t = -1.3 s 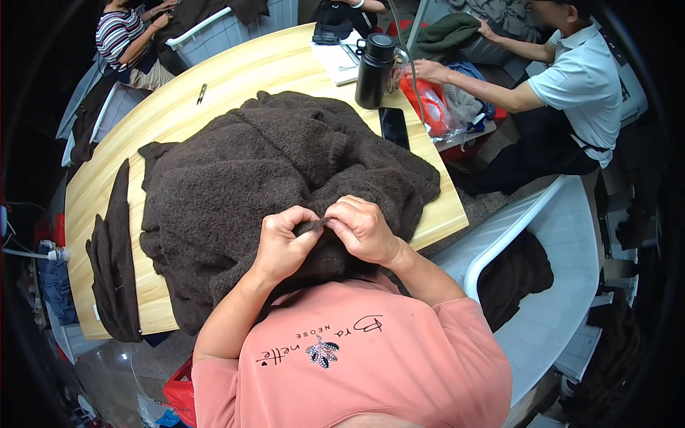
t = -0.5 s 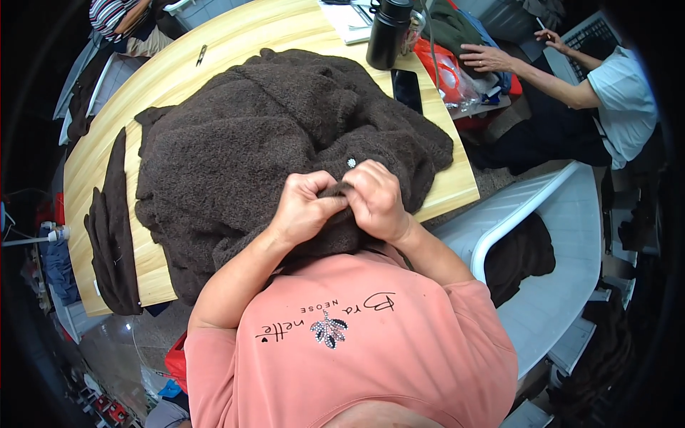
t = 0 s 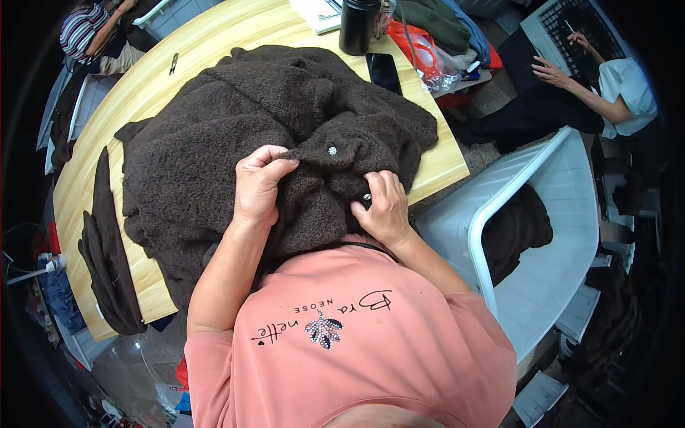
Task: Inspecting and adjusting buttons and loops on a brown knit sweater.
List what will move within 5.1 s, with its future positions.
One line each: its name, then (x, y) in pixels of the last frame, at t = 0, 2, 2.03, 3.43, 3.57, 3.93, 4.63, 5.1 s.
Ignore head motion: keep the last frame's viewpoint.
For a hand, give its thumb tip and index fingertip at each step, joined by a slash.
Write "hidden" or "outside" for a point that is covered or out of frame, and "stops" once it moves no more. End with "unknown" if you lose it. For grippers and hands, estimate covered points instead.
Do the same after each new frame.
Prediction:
brown knit sweater with buttons: (273, 166) (254, 171) (254, 171) (264, 164) (266, 165) (268, 166) (268, 171) (262, 170)
left hand: (294, 160)/(294, 157) (313, 197)/(312, 187) (313, 198)/(312, 187) (290, 218)/(300, 205) (291, 218)/(298, 205) (298, 224)/(308, 217) (304, 199)/(306, 199) (304, 201)/(306, 195)
right hand: (361, 200)/(370, 179) (333, 192)/(325, 188) (333, 193)/(325, 189) (319, 211)/(319, 203) (312, 203)/(311, 197) (316, 220)/(316, 207) (339, 204)/(328, 203) (342, 214)/(324, 187)

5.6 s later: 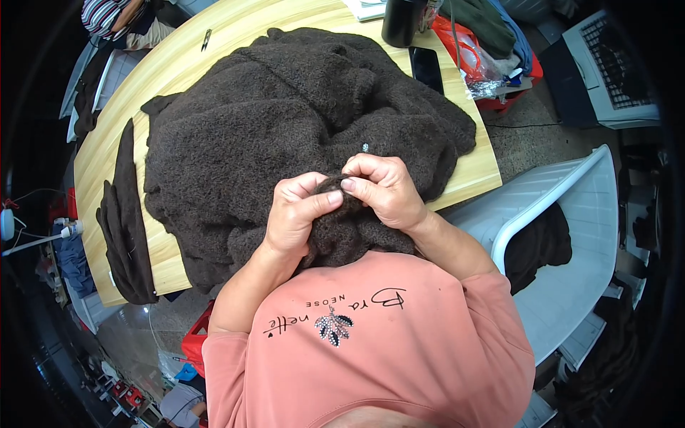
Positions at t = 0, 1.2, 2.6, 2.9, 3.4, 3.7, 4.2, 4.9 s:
left hand: (338, 192)/(341, 188) (345, 194)/(347, 191) (331, 197)/(335, 187) (322, 207)/(334, 197) (320, 202)/(327, 191) (319, 200)/(328, 187) (318, 190)/(323, 177) (310, 176)/(308, 178)
right hand: (345, 185)/(345, 187) (364, 206)/(356, 201) (367, 195)/(348, 184) (361, 206)/(355, 197) (350, 202)/(347, 192) (345, 189)/(347, 183) (355, 193)/(351, 174) (339, 181)/(333, 162)

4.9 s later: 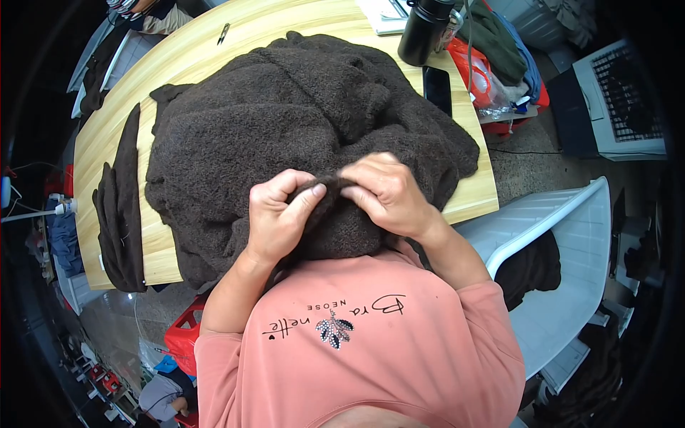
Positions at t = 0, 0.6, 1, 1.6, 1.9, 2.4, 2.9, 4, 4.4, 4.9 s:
brown knit sweater with buttons: (300, 164) (324, 183) (389, 198) (404, 183) (439, 123) (614, 190) (583, 263) hidden hidden hidden
brown knit sweater with buttons: hidden hidden hidden hidden hidden (505, 240) (505, 240) (505, 240) (275, 149) (297, 141)
left hand: (319, 186)/(317, 188) (369, 183)/(381, 150) (452, 269)/(464, 266) (350, 172)/(370, 163) (438, 82)/(461, 67) unknown
right hand: (346, 194)/(343, 175) (410, 294)/(397, 278) (419, 298)/(405, 280) (381, 274)/(386, 250) (400, 290)/(406, 273) (486, 313)/(486, 298) (496, 313)/(493, 302) (385, 207)/(397, 182) (356, 212)/(355, 208) (381, 211)/(378, 197)

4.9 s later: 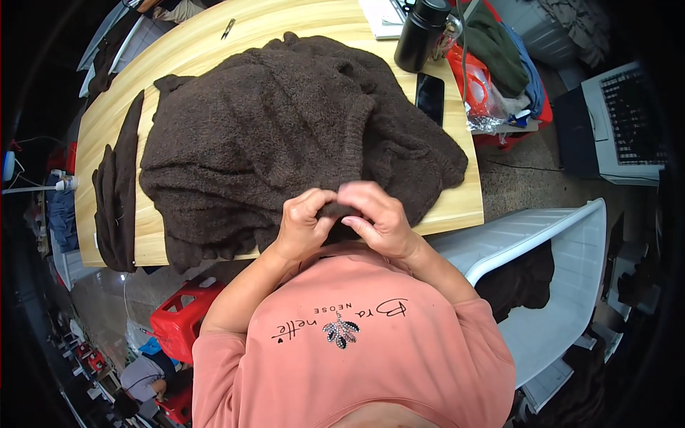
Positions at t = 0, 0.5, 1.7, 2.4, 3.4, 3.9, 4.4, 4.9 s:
brown knit sweater with buttons: (270, 141) (252, 152) (250, 143) (251, 139) stops
left hand: (333, 210)/(338, 196) (286, 226)/(286, 221) (298, 228)/(297, 222) (297, 224)/(298, 219) unknown
right hand: (351, 214)/(346, 200) (304, 222)/(301, 219) stops

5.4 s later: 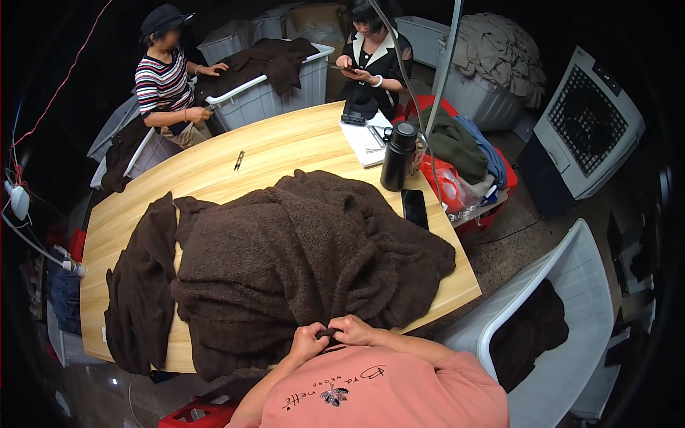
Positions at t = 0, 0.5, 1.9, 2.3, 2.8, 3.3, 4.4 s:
brown knit sweater with buttons: (285, 262) (284, 263) (296, 267) (298, 266) (306, 281) (284, 265) (275, 265)
left hand: (326, 335)/(325, 332) (327, 336)/(326, 333) (324, 330)/(325, 328) (324, 328)/(326, 328) (169, 291)/(177, 272) (329, 312)/(331, 311) (315, 320)/(324, 314)
right hand: (335, 334)/(333, 331) (335, 334)/(333, 332) (389, 279)/(395, 267) (387, 274)/(388, 273) (455, 244)/(461, 236) (346, 323)/(339, 318) (335, 320)/(325, 315)

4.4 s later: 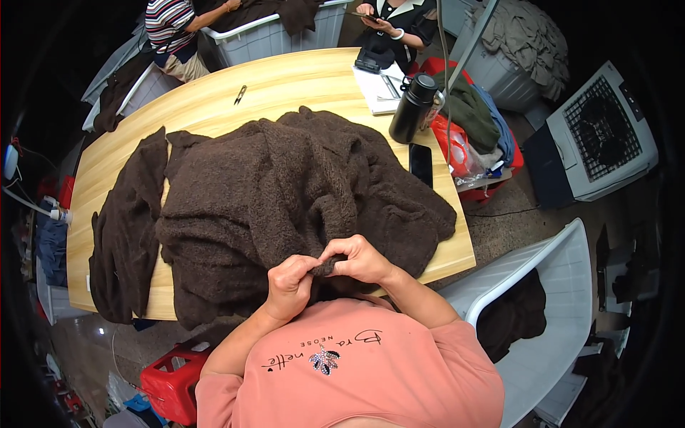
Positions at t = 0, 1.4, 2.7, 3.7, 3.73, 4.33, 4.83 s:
brown knit sweater with buttons: (270, 203) (262, 215) (271, 212) (274, 213) (275, 213) (278, 209) (282, 211)
left hand: (308, 269)/(318, 263) (297, 271)/(306, 263) (320, 250)/(320, 251) (332, 269)/(332, 268) (332, 269)/(333, 268) (322, 251)/(326, 246) (299, 239)/(307, 234)
right hand: (330, 270)/(319, 264) (328, 257)/(318, 251) (353, 246)/(353, 234) (335, 262)/(335, 262) (335, 261)/(335, 261) (365, 271)/(369, 248) (357, 275)/(354, 263)

